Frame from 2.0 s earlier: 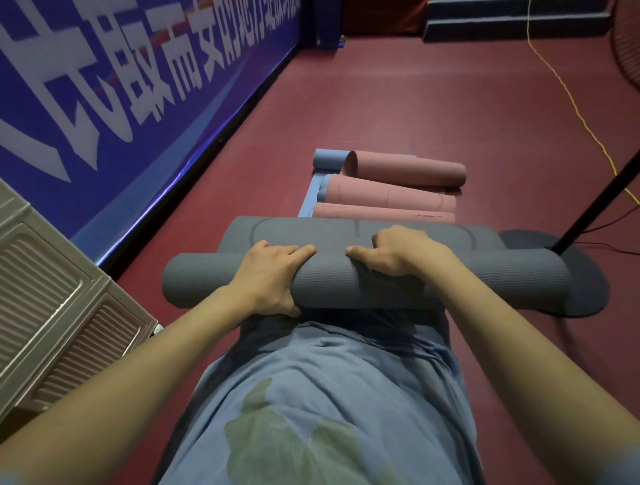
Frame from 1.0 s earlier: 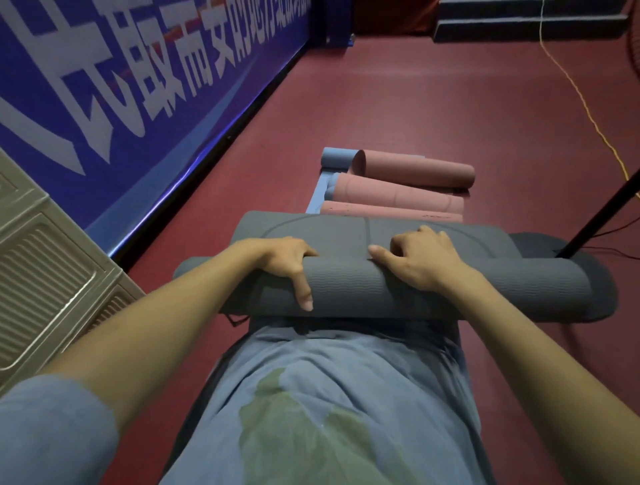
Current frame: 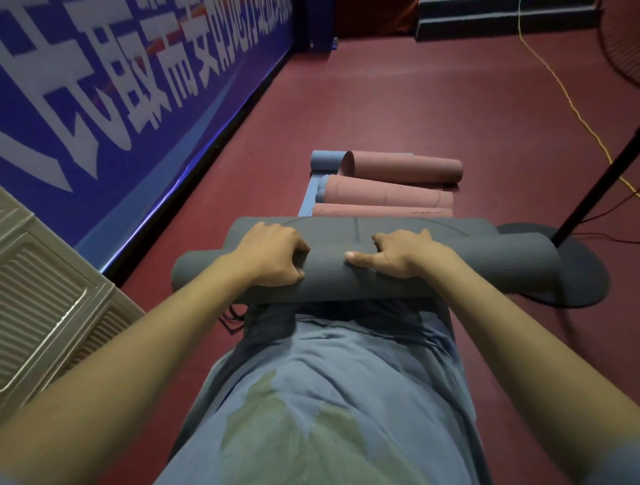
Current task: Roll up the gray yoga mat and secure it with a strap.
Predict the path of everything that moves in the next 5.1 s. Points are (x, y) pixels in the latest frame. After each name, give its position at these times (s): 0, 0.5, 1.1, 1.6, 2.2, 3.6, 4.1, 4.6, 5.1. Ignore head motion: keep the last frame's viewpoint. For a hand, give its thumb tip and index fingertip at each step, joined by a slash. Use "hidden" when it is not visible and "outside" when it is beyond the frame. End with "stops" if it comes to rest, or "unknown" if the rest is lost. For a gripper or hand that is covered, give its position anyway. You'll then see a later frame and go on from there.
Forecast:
gray yoga mat: (360, 264) (362, 257) (350, 291) (344, 274) (347, 258) (356, 276) (349, 260) (351, 255) (351, 251)
left hand: (303, 272)/(303, 253) (301, 292)/(300, 243) (281, 341)/(282, 291) (285, 316)/(304, 263) (300, 284)/(288, 241) (289, 321)/(301, 289) (294, 267)/(300, 243) (310, 311)/(301, 243) (304, 306)/(295, 251)
right hand: (348, 252)/(377, 247) (391, 282)/(390, 235) (419, 341)/(404, 280) (404, 294)/(407, 261) (388, 236)/(395, 244) (408, 312)/(402, 261) (397, 255)/(392, 239) (383, 241)/(398, 242) (369, 241)/(394, 240)

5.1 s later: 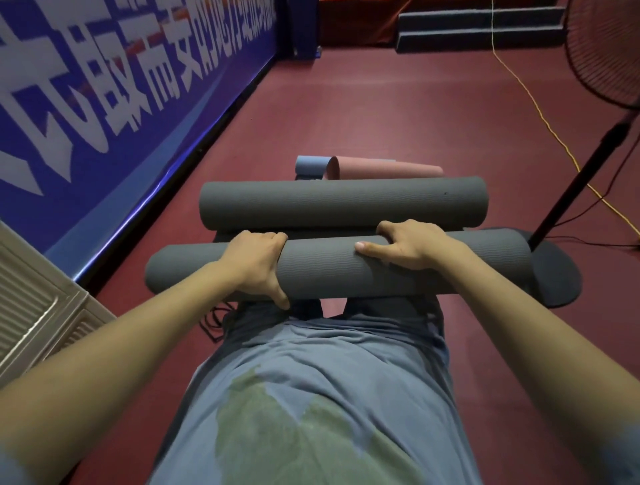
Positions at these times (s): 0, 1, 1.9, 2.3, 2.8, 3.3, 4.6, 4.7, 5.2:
gray yoga mat: (338, 254) (343, 272) (342, 265) (341, 259) (349, 288) (345, 271) (348, 261) (353, 269) (356, 273)
left hand: (290, 310)/(281, 255) (284, 311)/(300, 272) (292, 268)/(297, 244) (288, 321)/(292, 246) (284, 330)/(295, 283) (284, 302)/(296, 251) (285, 313)/(299, 244) (281, 317)/(300, 251) (282, 317)/(305, 250)
right hand: (356, 243)/(381, 243) (366, 248)/(384, 222) (373, 230)/(386, 248) (369, 225)/(386, 241) (376, 257)/(375, 275) (361, 235)/(373, 241) (352, 226)/(373, 237) (353, 234)/(367, 241) (358, 236)/(368, 230)

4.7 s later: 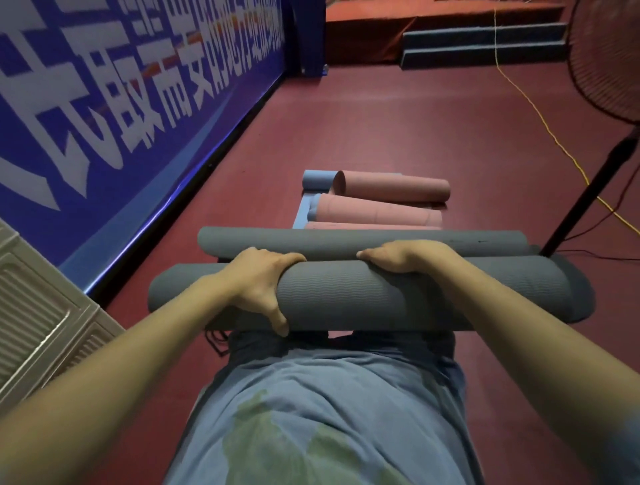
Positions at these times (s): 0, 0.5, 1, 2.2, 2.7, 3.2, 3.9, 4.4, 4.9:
gray yoga mat: (360, 285) (362, 290) (355, 278) (353, 288) (339, 241) (293, 130) (340, 206) (339, 224) (322, 211)
left hand: (288, 334)/(307, 267) (289, 334)/(312, 266) (300, 297)/(301, 245) (294, 290)/(301, 258) (312, 295)/(289, 316) (308, 174)/(282, 158) (352, 230)/(347, 173) (343, 242)/(326, 194) (334, 246)/(325, 194)
right hand: (359, 250)/(374, 257) (365, 252)/(374, 246) (363, 260)/(374, 250) (357, 261)/(366, 263) (339, 275)/(348, 219) (334, 201)/(352, 142) (330, 210)/(348, 177) (332, 225)/(339, 187) (304, 204)/(311, 175)

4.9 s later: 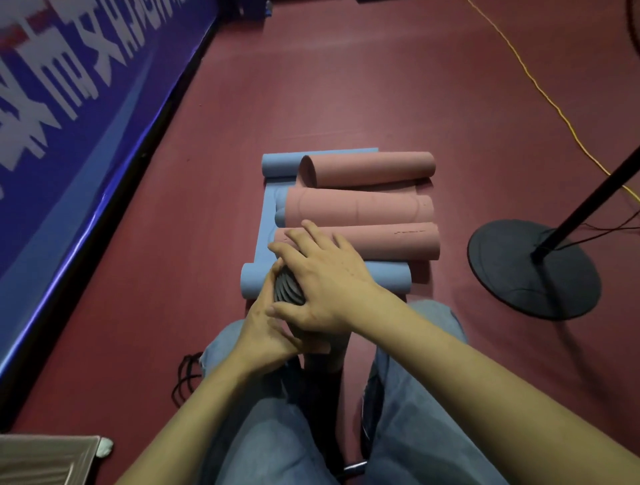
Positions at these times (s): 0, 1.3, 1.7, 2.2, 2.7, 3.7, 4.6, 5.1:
gray yoga mat: (300, 300) hidden hidden hidden hidden hidden (315, 320) (315, 320)
black elastic strap: (189, 376) (189, 376) (189, 376) (189, 376) (189, 376) (210, 368) (254, 250) (343, 269)

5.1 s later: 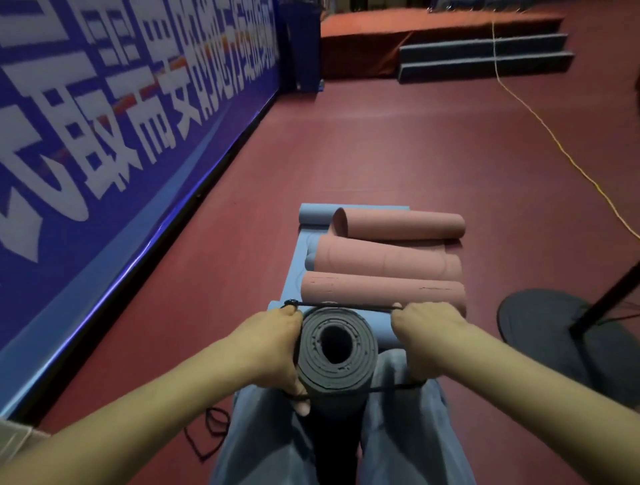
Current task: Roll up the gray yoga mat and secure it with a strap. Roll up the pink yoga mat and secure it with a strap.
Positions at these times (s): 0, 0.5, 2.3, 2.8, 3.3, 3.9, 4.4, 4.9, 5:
gray yoga mat: (336, 368) (336, 368) (336, 368) (348, 335) (361, 301) (174, 401) outside hidden hidden
black elastic strap: (365, 306) (326, 286) (348, 387) hidden hidden (217, 413) outside hidden hidden
left hand: (304, 402)/(301, 336) (307, 377)/(309, 343) (305, 388)/(313, 362) unknown
right hand: (415, 370)/(406, 333) (370, 359)/(361, 335) (381, 355)/(386, 333) (393, 403)/(401, 387) (364, 352)/(361, 360) (361, 349)/(365, 338) (340, 358)/(342, 351) (359, 346)/(364, 349) (366, 339)/(371, 344)

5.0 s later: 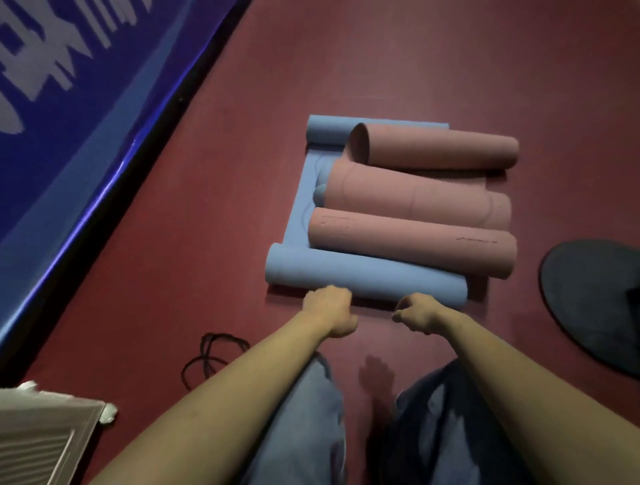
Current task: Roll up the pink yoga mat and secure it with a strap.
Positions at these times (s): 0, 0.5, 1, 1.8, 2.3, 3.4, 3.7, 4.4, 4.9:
pink yoga mat: (418, 197) (418, 197) (439, 186) (503, 203) hidden hidden hidden hidden hidden
left hand: (353, 316)/(343, 309) (376, 244)/(372, 232) (392, 271)/(382, 243) (337, 314)/(363, 293) (274, 367)/(266, 359) outside outside outside outside
right hand: (394, 316)/(400, 321) (402, 261)/(407, 264) (417, 256)/(424, 258) (438, 338)/(439, 316) (550, 432)/(571, 439) outside outside outside outside

